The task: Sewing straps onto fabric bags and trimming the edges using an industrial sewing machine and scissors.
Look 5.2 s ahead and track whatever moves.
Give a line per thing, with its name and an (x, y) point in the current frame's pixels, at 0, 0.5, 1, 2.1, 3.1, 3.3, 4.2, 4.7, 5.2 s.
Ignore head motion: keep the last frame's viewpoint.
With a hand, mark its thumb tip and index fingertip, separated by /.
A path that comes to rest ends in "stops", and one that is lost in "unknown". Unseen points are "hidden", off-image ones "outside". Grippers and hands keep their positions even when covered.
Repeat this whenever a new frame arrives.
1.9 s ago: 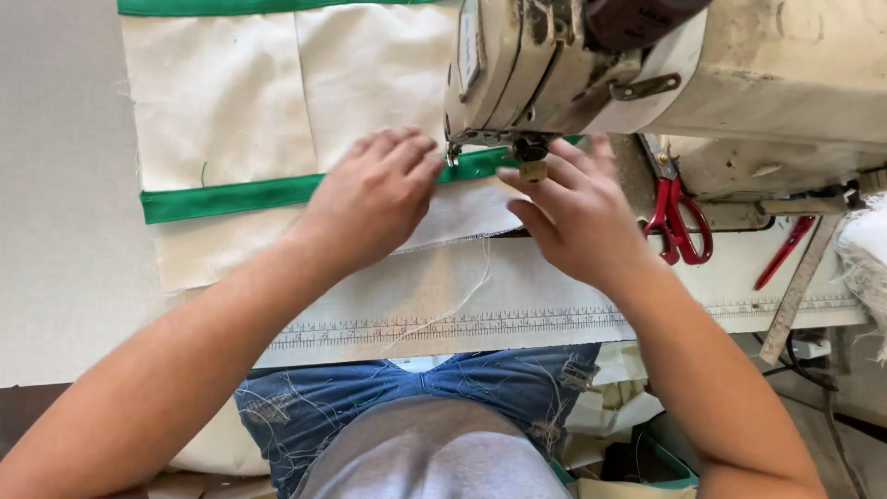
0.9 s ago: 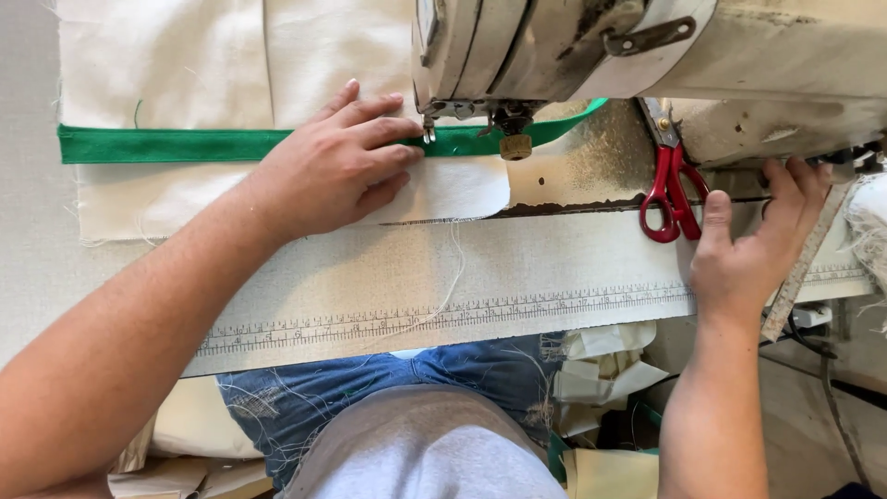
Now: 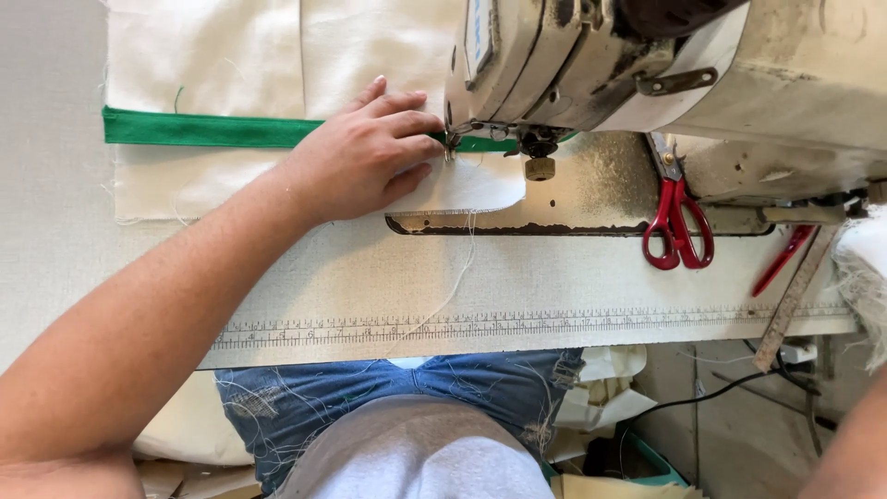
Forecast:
cream bag panel with green straps: (302, 80) (303, 88) (272, 194) (331, 238) (325, 243) (326, 237) (327, 255) (325, 262) (329, 252)
red-handled scissors: (674, 201) (674, 201) (674, 201) (680, 197) (527, 383) (593, 350) (639, 223) (681, 205) (681, 205)
left hand: (429, 170)/(441, 154) (433, 170)/(445, 158) (251, 254)/(204, 201) (450, 374)/(439, 270) (450, 378)/(444, 271) (451, 377)/(443, 272) (453, 383)/(445, 277) (441, 347)/(439, 276) (451, 365)/(453, 281)

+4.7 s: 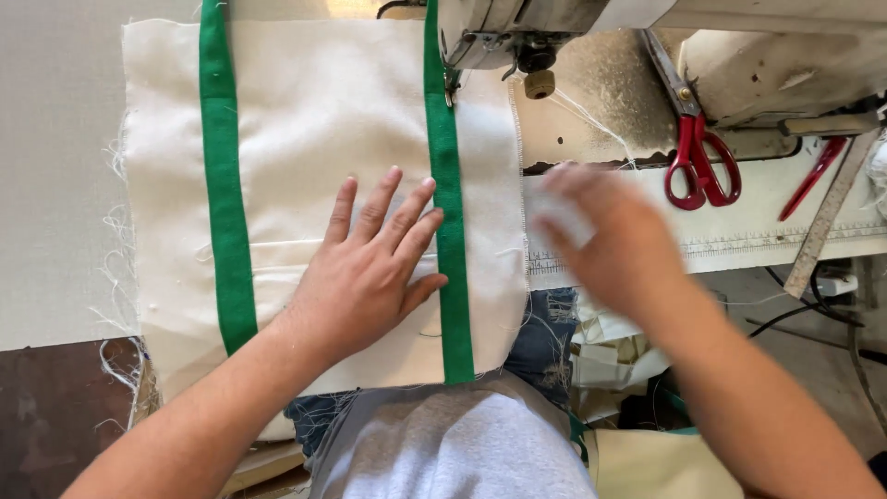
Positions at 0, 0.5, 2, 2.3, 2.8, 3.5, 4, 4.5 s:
cream bag panel with green straps: (326, 201) (330, 195) (330, 147) (325, 141) (325, 121) (324, 76) (319, 48) (295, 15)
left hand: (448, 279)/(440, 210) (460, 296)/(456, 215) (461, 462)/(452, 369) (455, 238)/(447, 176) (464, 261)/(454, 165) (456, 212)/(439, 130) (454, 194)/(438, 103) (449, 127)/(439, 48)
right hand: (537, 220)/(543, 186) (484, 307)/(470, 244) (493, 295)/(478, 255) (492, 309)/(473, 276) (488, 313)/(472, 272) (483, 266)/(468, 217) (480, 244)/(464, 193) (474, 184)/(456, 132)

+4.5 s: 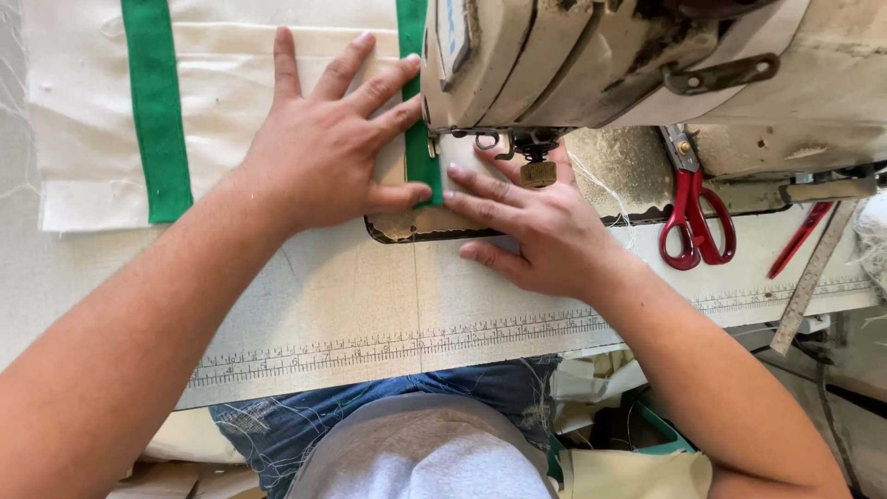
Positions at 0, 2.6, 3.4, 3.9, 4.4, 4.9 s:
cream bag panel with green straps: (256, 62) outside (79, 292) (105, 343) (83, 316) (47, 313)
red-handled scissors: (689, 187) (674, 221) (680, 197) (429, 409) (301, 330) (380, 306)
left hand: (436, 190)/(426, 95) (15, 180)/outside (329, 215)/(323, 157) (290, 285)/(218, 206) (282, 281)/(213, 205) (218, 266)/(147, 175)
right hand: (463, 252)/(443, 195) (644, 264)/(637, 241) (680, 253)/(700, 229) (462, 446)/(482, 449) (339, 378)/(374, 384) (421, 343)/(439, 364)

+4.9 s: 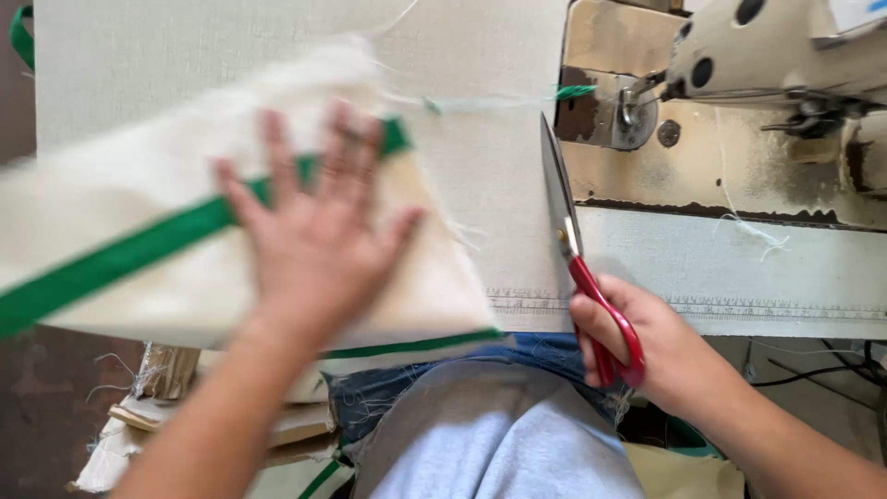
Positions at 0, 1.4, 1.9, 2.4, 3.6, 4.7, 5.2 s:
cream bag panel with green straps: (263, 222) (284, 197) (144, 28) hidden (353, 178) (342, 183) (332, 185)
red-handled scissors: (577, 263) (884, 228) (884, 228) hidden (853, 188) (602, 383) (576, 359)
left hand: (414, 202)/(364, 102) (493, 355)/(518, 229) unknown
right hand: (571, 307)/(581, 330) (655, 211)/(648, 173) outside/(421, 428) unknown

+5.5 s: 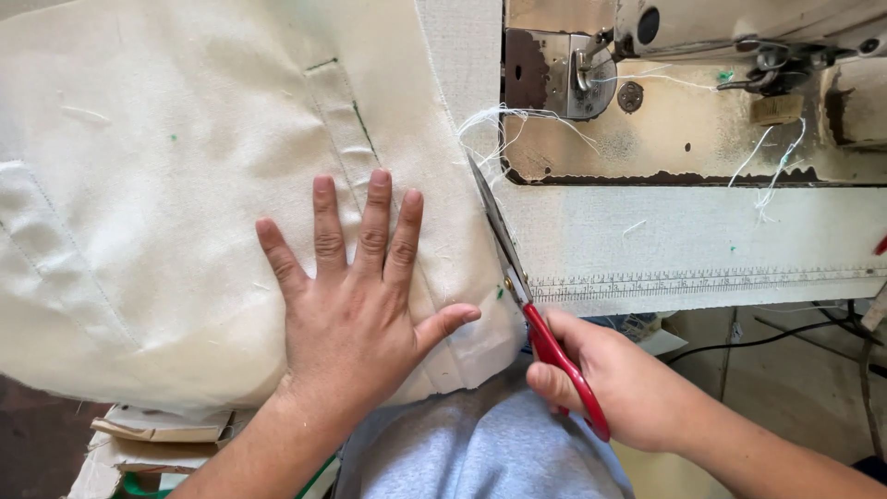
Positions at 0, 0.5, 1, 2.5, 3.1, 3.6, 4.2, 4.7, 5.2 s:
cream bag panel with green straps: (236, 194) (243, 171) (291, 105) (343, 117) (364, 146) (453, 230) stops
red-handled scissors: (528, 305) (548, 298) (772, 271) (789, 168) (775, 184) stops
pale yellow lining sheet: hidden hidden hidden hidden hidden outside (708, 495) outside outside
left hand: (482, 315)/(416, 188) (359, 198)/(254, 87) (552, 139)/outside (581, 53)/(546, 22) (559, 150)/(557, 35) (612, 367)/(642, 280) (596, 424)/(605, 373) (619, 431)/(617, 390) (645, 445)/(657, 412)
right hand: (528, 371)/(532, 368) (546, 353)/(553, 365) (744, 309)/(748, 344) (794, 235)/(818, 202) (851, 298)/(878, 278) (611, 454)/(599, 451) (672, 456)/(674, 472) outside outside

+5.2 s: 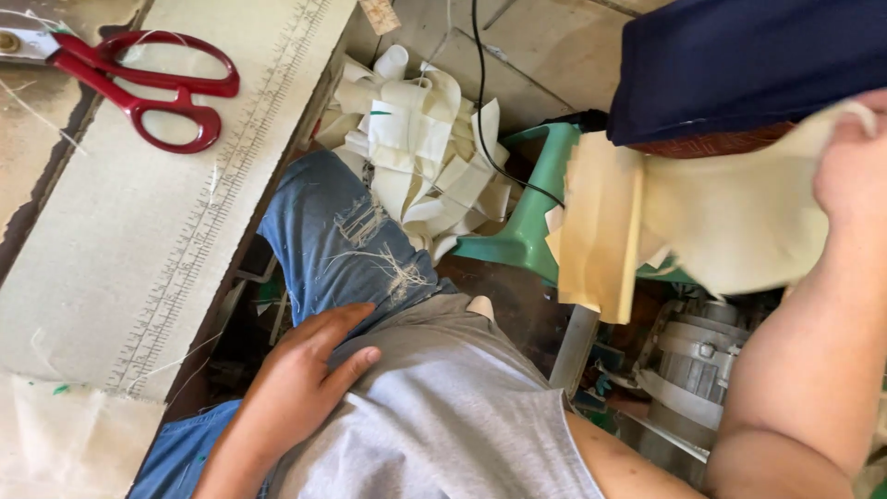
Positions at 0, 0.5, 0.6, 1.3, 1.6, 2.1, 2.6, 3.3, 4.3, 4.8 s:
cream bag panel with green straps: (69, 441) (69, 441) (69, 441) (69, 441) (69, 441) (69, 441) (69, 441) (69, 441) (69, 441) outside
pale yellow lining sheet: (741, 215) outside outside outside outside outside outside outside outside outside
left hand: (379, 355)/(376, 308) outside outside outside outside outside outside outside unknown
right hand: (828, 111)/(829, 100) (151, 475)/(134, 485) outside outside outside outside outside (53, 489)/outside (181, 467)/(202, 450) (175, 485)/(174, 470)

